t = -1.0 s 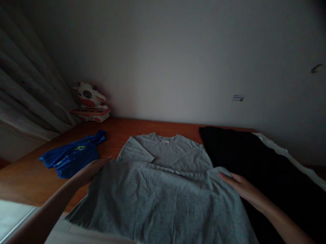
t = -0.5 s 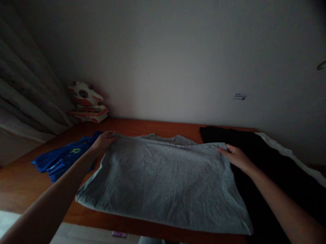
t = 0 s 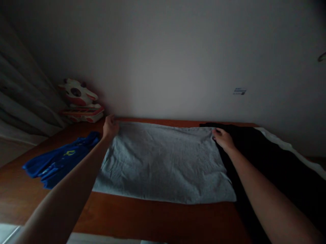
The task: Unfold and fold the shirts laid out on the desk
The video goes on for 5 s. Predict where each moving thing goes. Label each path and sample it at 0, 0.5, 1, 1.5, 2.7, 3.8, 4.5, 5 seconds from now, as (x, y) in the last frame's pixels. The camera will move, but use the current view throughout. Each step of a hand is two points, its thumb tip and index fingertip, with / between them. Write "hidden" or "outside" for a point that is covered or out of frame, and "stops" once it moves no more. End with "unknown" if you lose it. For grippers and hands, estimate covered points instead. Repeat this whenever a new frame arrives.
grey T-shirt: (166, 161) (165, 166) (165, 169) (168, 173) (167, 183) (166, 182) (163, 193) (170, 196)
left hand: (118, 121)/(116, 115) (138, 166)/(137, 154) (133, 170)/(138, 160) (147, 176)/(144, 162) (115, 182)/(117, 169) (126, 148)/(122, 144) (116, 162)/(117, 157) (120, 154)/(121, 147)
right hand: (212, 129)/(212, 130) (196, 177)/(194, 167) (195, 170)/(195, 163) (188, 176)/(191, 163) (195, 181)/(202, 170) (198, 154)/(205, 151) (196, 162)/(199, 160) (204, 166)/(204, 162)

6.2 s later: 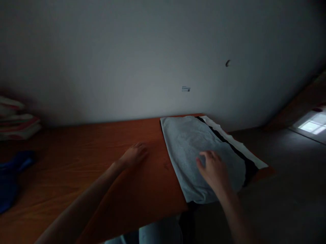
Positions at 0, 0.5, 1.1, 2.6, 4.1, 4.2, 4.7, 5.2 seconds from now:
blue printed sports shirt: (9, 182) (9, 182) (9, 182) (137, 146) (137, 147) (137, 146) (134, 146) (130, 145)
left hand: (146, 153)/(147, 150) (89, 171)/(88, 163) (52, 178)/(45, 169) (118, 148)/(125, 149) (112, 147)/(113, 150) (100, 143)/(104, 147) (89, 148)/(82, 141) (114, 152)/(115, 149)
right hand: (199, 158)/(199, 155) (143, 163)/(148, 152) (146, 163)/(152, 151) (127, 161)/(131, 142) (136, 146)/(138, 144) (142, 142)/(144, 139) (147, 141)/(150, 138) (149, 139)/(150, 138)

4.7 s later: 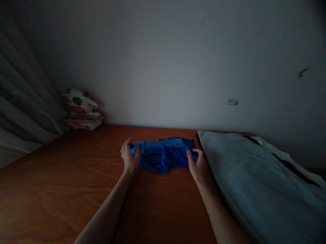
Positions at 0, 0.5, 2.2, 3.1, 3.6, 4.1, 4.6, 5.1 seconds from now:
blue printed sports shirt: (164, 154) (161, 152) (156, 154) (152, 161) (146, 164) (154, 162) (159, 177) (160, 187)
left hand: (136, 146)/(131, 139) (155, 156)/(154, 153) (143, 153)/(138, 152) (152, 159)/(151, 151) (152, 153)/(148, 154) (150, 154)/(145, 157) (148, 150)/(146, 157) (151, 157)/(153, 154)
right hand: (190, 152)/(192, 150) (191, 151)/(191, 149) (193, 161)/(186, 157) (192, 159)/(191, 154) (177, 157)/(181, 154) (191, 156)/(189, 153) (180, 158)/(186, 171) (177, 158)/(180, 164)

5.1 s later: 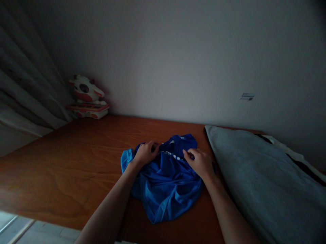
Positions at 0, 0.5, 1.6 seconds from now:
left hand: (157, 148)/(159, 146) (150, 145)/(151, 143) (163, 149)/(160, 142)
right hand: (184, 152)/(187, 157) (194, 147)/(192, 146) (185, 157)/(182, 150)

